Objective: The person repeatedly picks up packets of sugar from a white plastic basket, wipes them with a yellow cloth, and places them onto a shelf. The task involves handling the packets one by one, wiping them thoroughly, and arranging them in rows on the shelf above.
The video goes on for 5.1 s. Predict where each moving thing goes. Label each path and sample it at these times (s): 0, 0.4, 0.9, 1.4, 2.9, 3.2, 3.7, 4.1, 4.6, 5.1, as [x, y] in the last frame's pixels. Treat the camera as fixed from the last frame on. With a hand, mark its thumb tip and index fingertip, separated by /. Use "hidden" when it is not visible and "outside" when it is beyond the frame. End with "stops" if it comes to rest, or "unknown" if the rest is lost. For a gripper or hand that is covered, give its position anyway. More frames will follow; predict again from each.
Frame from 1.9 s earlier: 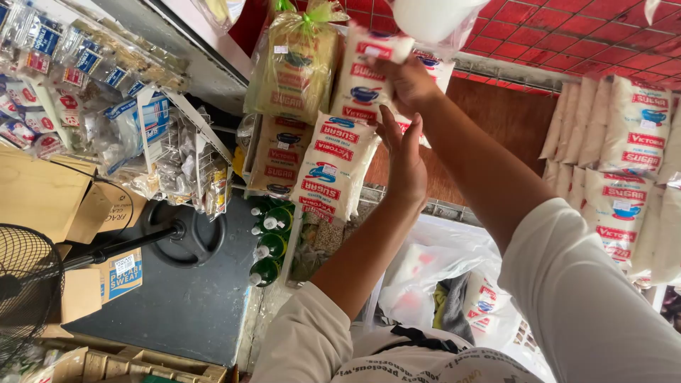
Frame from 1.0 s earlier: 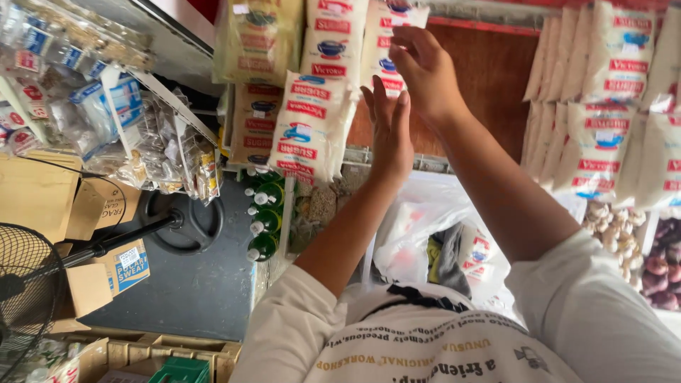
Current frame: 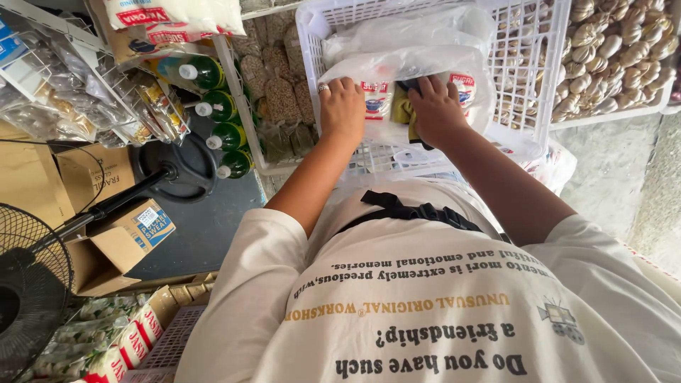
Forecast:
white Victoria sugar packet: [372, 99] [372, 99] [376, 102] [370, 105] [314, 121] [368, 79] [389, 85] [385, 77] stops
yellow and grey cloth: [408, 109] [408, 109] [408, 109] [408, 109] [451, 92] [470, 101] [465, 104] [444, 113] [452, 84] [458, 80]
translucent white plastic bag: [406, 77] [407, 86] [417, 68] stops
left hand: [352, 98]/[350, 90] [372, 138]/[374, 131] [368, 82]/[352, 74] [374, 106]/[352, 81] [334, 135]/[327, 108] [383, 99]/[377, 78] [393, 96]/[367, 77] [400, 96]/[391, 111] [430, 86]/[430, 68] [410, 71]/[410, 42]
right hand: [418, 123]/[409, 91] [385, 83]/[380, 68] [381, 104]/[377, 71] [381, 125]/[383, 90] [469, 92]/[463, 84] [488, 100]/[484, 87] [478, 117]/[482, 100] [469, 113]/[463, 94] [455, 121]/[482, 81] [517, 100]/[511, 89]

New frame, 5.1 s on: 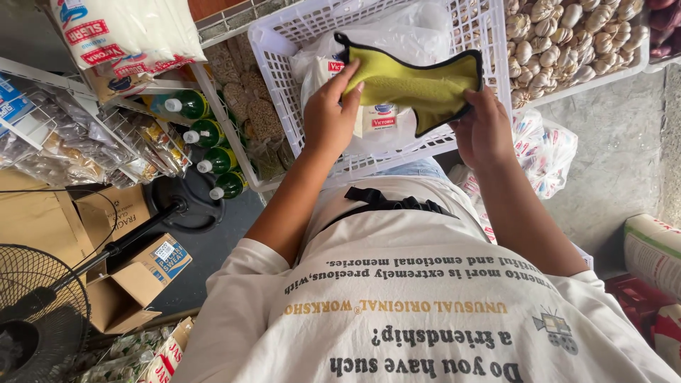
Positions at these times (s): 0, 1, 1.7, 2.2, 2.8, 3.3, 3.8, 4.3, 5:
white Victoria sugar packet: [332, 83] [332, 83] [332, 83] [342, 98] [345, 98] [355, 103] [345, 119] [333, 123] [276, 113]
yellow and grey cloth: [413, 85] [384, 107] [381, 109] [378, 124] [367, 122] [389, 117] [406, 98] [314, 76] [371, 147]
left hand: [362, 86]/[356, 60] [338, 109]/[325, 102] [371, 96]/[393, 90] [345, 106]/[333, 101] [347, 120]/[320, 108] [333, 97]/[328, 99] [311, 95]/[352, 85] [262, 99]/[331, 80] [261, 105]/[287, 83]
right hand: [471, 94]/[464, 84] [440, 109]/[444, 95] [395, 97]/[387, 83] [389, 115]/[380, 103] [366, 109]/[363, 114] [386, 106]/[380, 100] [412, 88]/[414, 69] [323, 118]/[290, 74] [400, 144]/[374, 126]

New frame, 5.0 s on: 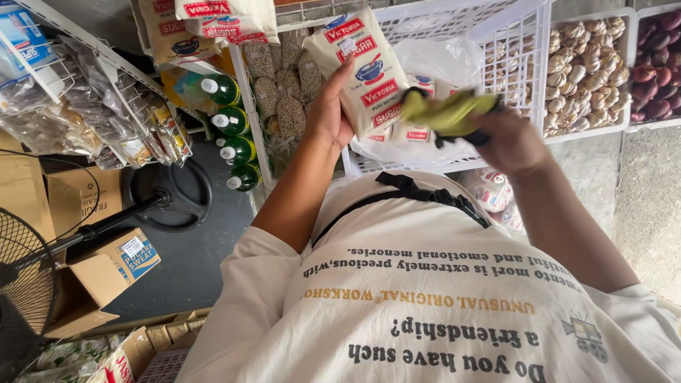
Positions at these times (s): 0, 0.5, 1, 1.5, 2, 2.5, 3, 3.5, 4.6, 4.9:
white Victoria sugar packet: [360, 72] [388, 68] [418, 68] [396, 105] [383, 101] [404, 22] outside outside outside hidden
yellow and grey cloth: [449, 114] [440, 104] [384, 90] [472, 46] [402, 166] [431, 103] outside outside [422, 85] [425, 150]
left hand: [346, 63]/[362, 55] [375, 65]/[377, 38] [356, 65]/[406, 60] [353, 75]/[406, 87] [372, 100]/[377, 49] [362, 50]/[371, 26] outside outside [392, 71]/[397, 79] [411, 111]/[415, 100]
right hand: [474, 116]/[448, 100] [414, 107]/[411, 83] [364, 150]/[365, 90] [487, 48]/[473, 46] [396, 118]/[395, 96] [418, 50]/[404, 34] outside outside [431, 64]/[418, 54] [414, 123]/[412, 122]

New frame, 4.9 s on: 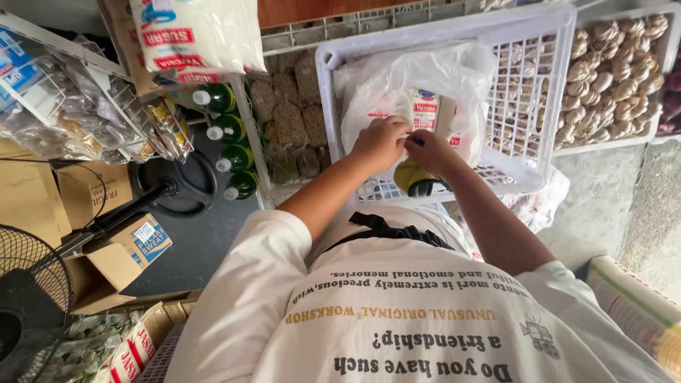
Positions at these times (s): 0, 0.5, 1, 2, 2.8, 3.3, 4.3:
white Victoria sugar packet: [425, 111] [425, 111] [425, 111] [411, 107] [406, 155] [384, 186] [340, 167]
yellow and grey cloth: [417, 176] [418, 164] [413, 166] [413, 157] [446, 182] [511, 120] [375, 179]
translucent white plastic bag: [417, 106] [415, 97] [415, 99] [413, 96] [375, 267] stops
left hand: [402, 141]/[408, 129] [387, 132]/[391, 120] [395, 140]/[395, 150] [418, 114]/[397, 112] [392, 141]/[398, 134] [356, 137]/[403, 131] [292, 111]/[365, 90]
right hand: [407, 147]/[407, 144] [410, 140]/[430, 131] [418, 144]/[427, 140] [423, 135]/[415, 139] [435, 136]/[424, 131] [505, 133]/[559, 55] [374, 234]/[358, 223]

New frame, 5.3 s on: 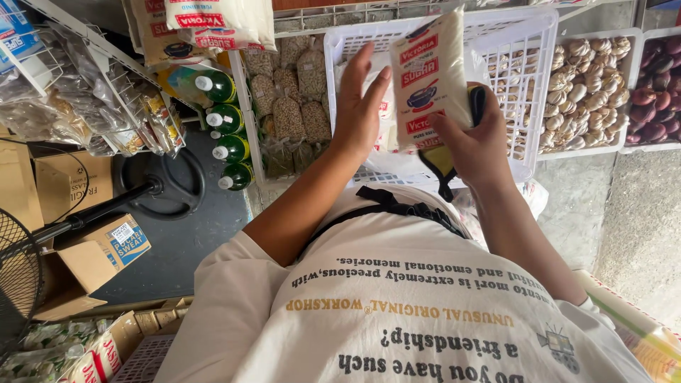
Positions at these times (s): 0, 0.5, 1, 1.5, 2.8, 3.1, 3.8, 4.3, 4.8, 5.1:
white Victoria sugar packet: [430, 80] [418, 86] [399, 114] [382, 71] [384, 19] outside outside outside outside outside
yellow and grey cloth: [452, 144] [432, 132] [428, 49] [374, 138] [421, 103] outside outside outside [366, 17] [431, 141]
left hand: [383, 73]/[368, 46] [371, 74]/[416, 84] [356, 73]/[407, 76] [329, 59]/[380, 62] [344, 60]/[352, 48] outside outside outside [323, 39]/[322, 25] [385, 124]/[386, 119]
right hand: [432, 119]/[450, 90] [395, 162]/[389, 107] [416, 85]/[406, 33] [382, 173]/[365, 158] [394, 46]/[384, 20] outside outside outside outside [413, 103]/[408, 109]

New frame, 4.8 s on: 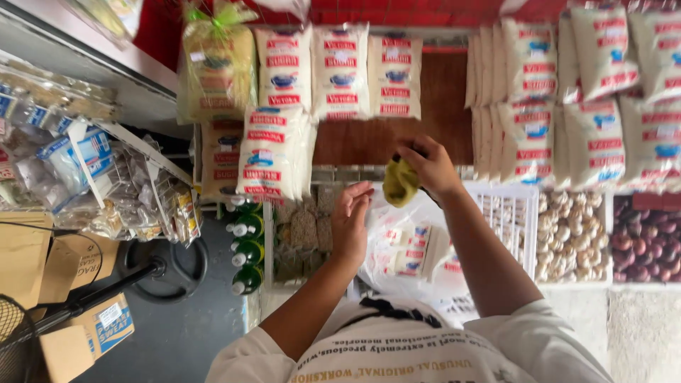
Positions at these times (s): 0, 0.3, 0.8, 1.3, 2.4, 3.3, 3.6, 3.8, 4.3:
white Victoria sugar packet: [387, 245] [387, 245] [387, 245] [387, 245] [414, 248] [410, 304] [443, 324] [445, 324] [461, 323]
yellow and grey cloth: [401, 182] [449, 280] [414, 280] [400, 283] [420, 289] [513, 358] [471, 320] [468, 342] outside
translucent white plastic bag: [417, 250] [417, 250] [417, 250] [415, 229] [433, 301] stops
left hand: [364, 196]/[363, 182] [408, 260]/[409, 254] [385, 262]/[379, 243] [372, 254]/[382, 218] [386, 271]/[394, 235] [393, 296]/[409, 275] [415, 297]/[447, 297] [414, 297]/[455, 297] [442, 325]/[455, 297]
right hand: [402, 145]/[399, 136] [434, 244]/[428, 247] [405, 250]/[409, 242] [388, 258]/[396, 265] [421, 258]/[415, 260] [546, 351]/[536, 322] [462, 332]/[495, 300] [448, 354]/[457, 332] outside

